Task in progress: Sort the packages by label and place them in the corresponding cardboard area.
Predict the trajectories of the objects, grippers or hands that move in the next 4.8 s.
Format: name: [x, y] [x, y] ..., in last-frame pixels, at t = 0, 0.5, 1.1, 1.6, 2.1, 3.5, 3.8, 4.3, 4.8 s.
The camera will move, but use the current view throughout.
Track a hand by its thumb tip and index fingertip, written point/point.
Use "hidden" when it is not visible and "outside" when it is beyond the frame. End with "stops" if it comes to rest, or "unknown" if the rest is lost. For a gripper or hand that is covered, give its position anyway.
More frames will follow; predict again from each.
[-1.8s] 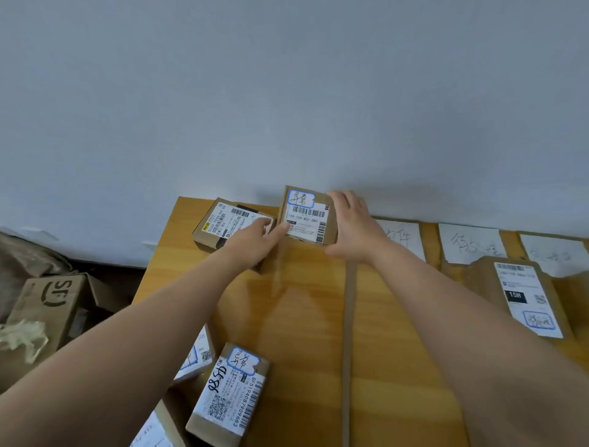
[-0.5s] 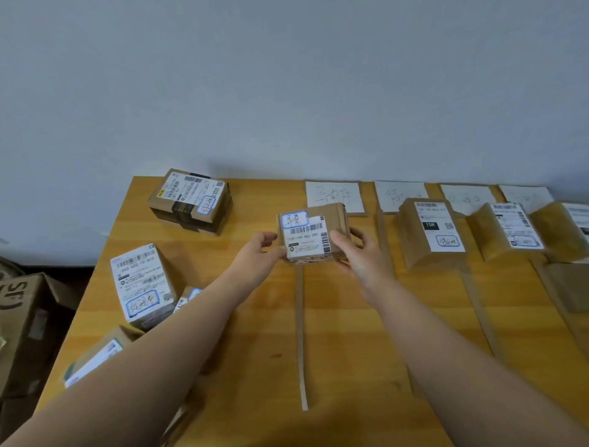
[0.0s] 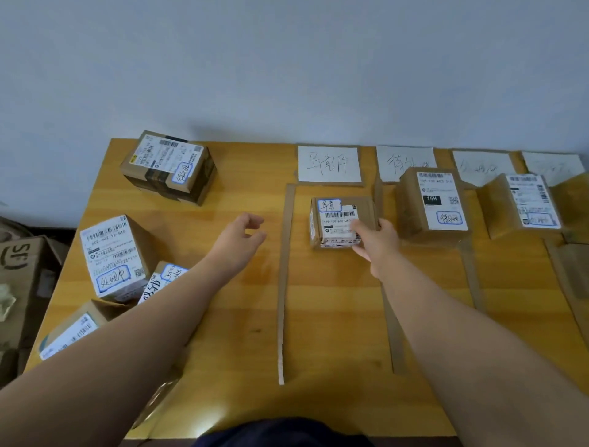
small brown box with labels on top and side: [341, 222] [341, 201] stops
small brown box marked 9586: [166, 284] [166, 284] [166, 284] [166, 284] [161, 309] [180, 303] [209, 283] [284, 280] [344, 280]
left hand: [264, 228]/[262, 217] [268, 215]/[267, 205] [229, 223]/[230, 211] [145, 260]/[152, 247] [142, 298]/[143, 285] [130, 297]/[132, 287] [144, 287]/[143, 279] [207, 274]/[206, 267] [279, 266]/[276, 264]
right hand: [352, 222]/[367, 219] [346, 198]/[368, 200] [344, 209]/[366, 183] [272, 266]/[287, 237] [204, 309]/[219, 282] [148, 332]/[219, 295] [188, 304]/[239, 281] [274, 291]/[311, 281] [345, 281]/[369, 278]

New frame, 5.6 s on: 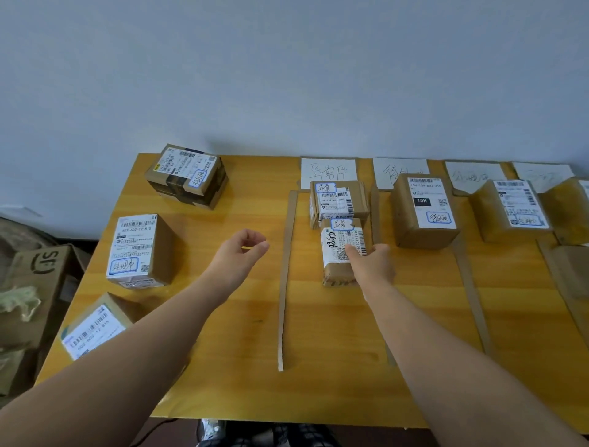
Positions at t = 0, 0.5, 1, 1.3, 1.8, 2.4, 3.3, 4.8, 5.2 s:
brown box with black tape: [187, 175] [187, 175] [187, 175] [187, 175] [201, 178] [219, 158] [260, 152] [445, 288] [440, 278]
left hand: [267, 241]/[267, 239] [189, 225]/[192, 224] [138, 196]/[133, 186] [160, 180]/[137, 164] [183, 176]/[177, 172] [172, 148]/[172, 142] [175, 172]/[180, 159] [408, 267]/[400, 260] [405, 264]/[400, 258]
right hand: [347, 241]/[369, 247] [274, 237]/[293, 212] [208, 222]/[221, 199] [210, 199]/[226, 181] [213, 158]/[245, 161] [215, 162]/[238, 168] [262, 173]/[274, 180] [472, 298]/[470, 300] [470, 282]/[471, 289]

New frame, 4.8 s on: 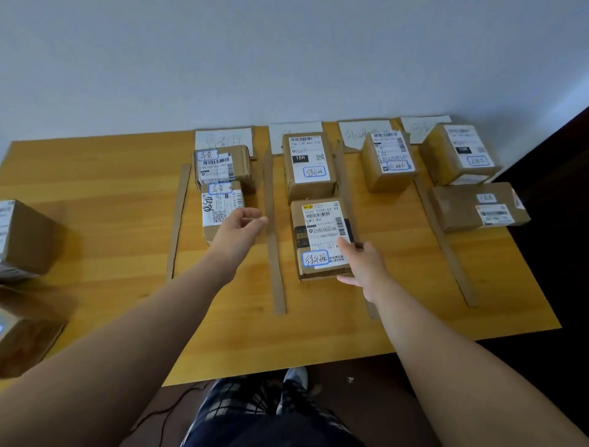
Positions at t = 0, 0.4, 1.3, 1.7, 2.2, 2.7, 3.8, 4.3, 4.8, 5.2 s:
brown box with black tape: [323, 237] [320, 229] [318, 223] stops
long brown box with red-printed tape: [23, 334] [23, 334] [23, 334] [23, 334] [29, 319] [60, 323] [14, 177] [54, 173] [188, 167] [306, 193]
left hand: [264, 216]/[262, 212] [261, 214]/[260, 210] [189, 218]/[191, 210] [27, 250]/[36, 239] outside outside outside outside [77, 179]/[107, 159] [290, 206]/[278, 196]
right hand: [339, 241]/[345, 245] [337, 226]/[347, 234] [281, 219]/[293, 199] [132, 266]/[142, 248] [5, 312]/[37, 304] [40, 305]/[55, 304] outside outside/[23, 233] [128, 237]/[161, 223] [318, 246]/[340, 217]

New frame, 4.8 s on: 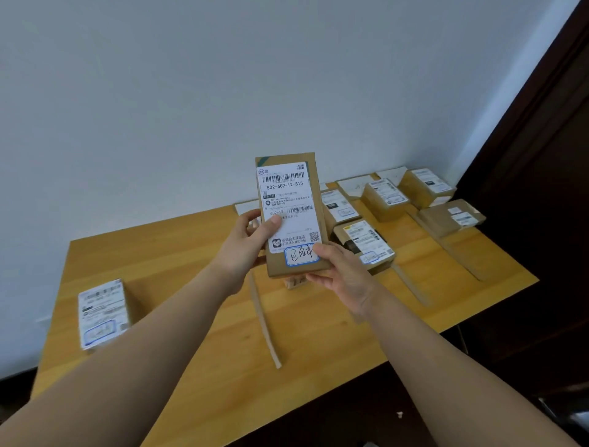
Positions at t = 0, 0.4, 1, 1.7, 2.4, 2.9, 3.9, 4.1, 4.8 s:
long brown box with red-printed tape: [292, 215] [384, 216] [428, 204] [505, 241] [493, 247] [487, 246] stops
left hand: [280, 216]/[267, 210] [385, 216]/[361, 218] [436, 205]/[413, 212] [465, 220]/[454, 220] [465, 229]/[453, 227] [450, 224]/[440, 222] [240, 262]/[238, 263] [220, 274]/[214, 273] [133, 304]/[74, 295]
right hand: [306, 249]/[304, 246] [408, 236]/[407, 221] [429, 223]/[449, 188] [507, 249]/[516, 223] [498, 256]/[498, 227] [491, 237]/[486, 228] [299, 248]/[294, 231] [282, 244]/[274, 238] [210, 287]/[206, 285]

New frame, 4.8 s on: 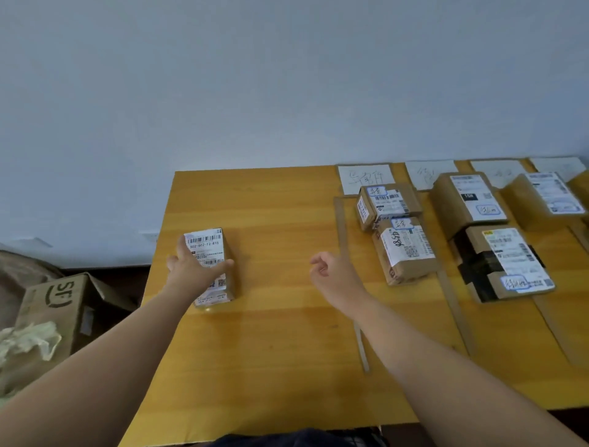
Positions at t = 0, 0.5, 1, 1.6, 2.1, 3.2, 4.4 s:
small box with white label covering its top: [210, 266] [259, 270] [315, 225] [333, 239] [451, 263] outside outside
left hand: [233, 261]/[181, 235] [276, 274]/[248, 228] [299, 223]/[300, 202] [302, 234]/[310, 224] [390, 241]/[396, 238] [553, 222]/[552, 219] [584, 231]/[576, 228]
right hand: [313, 267]/[307, 260] [293, 264]/[301, 263] [317, 217]/[323, 208] [332, 232]/[337, 220] [438, 253]/[441, 232] outside outside

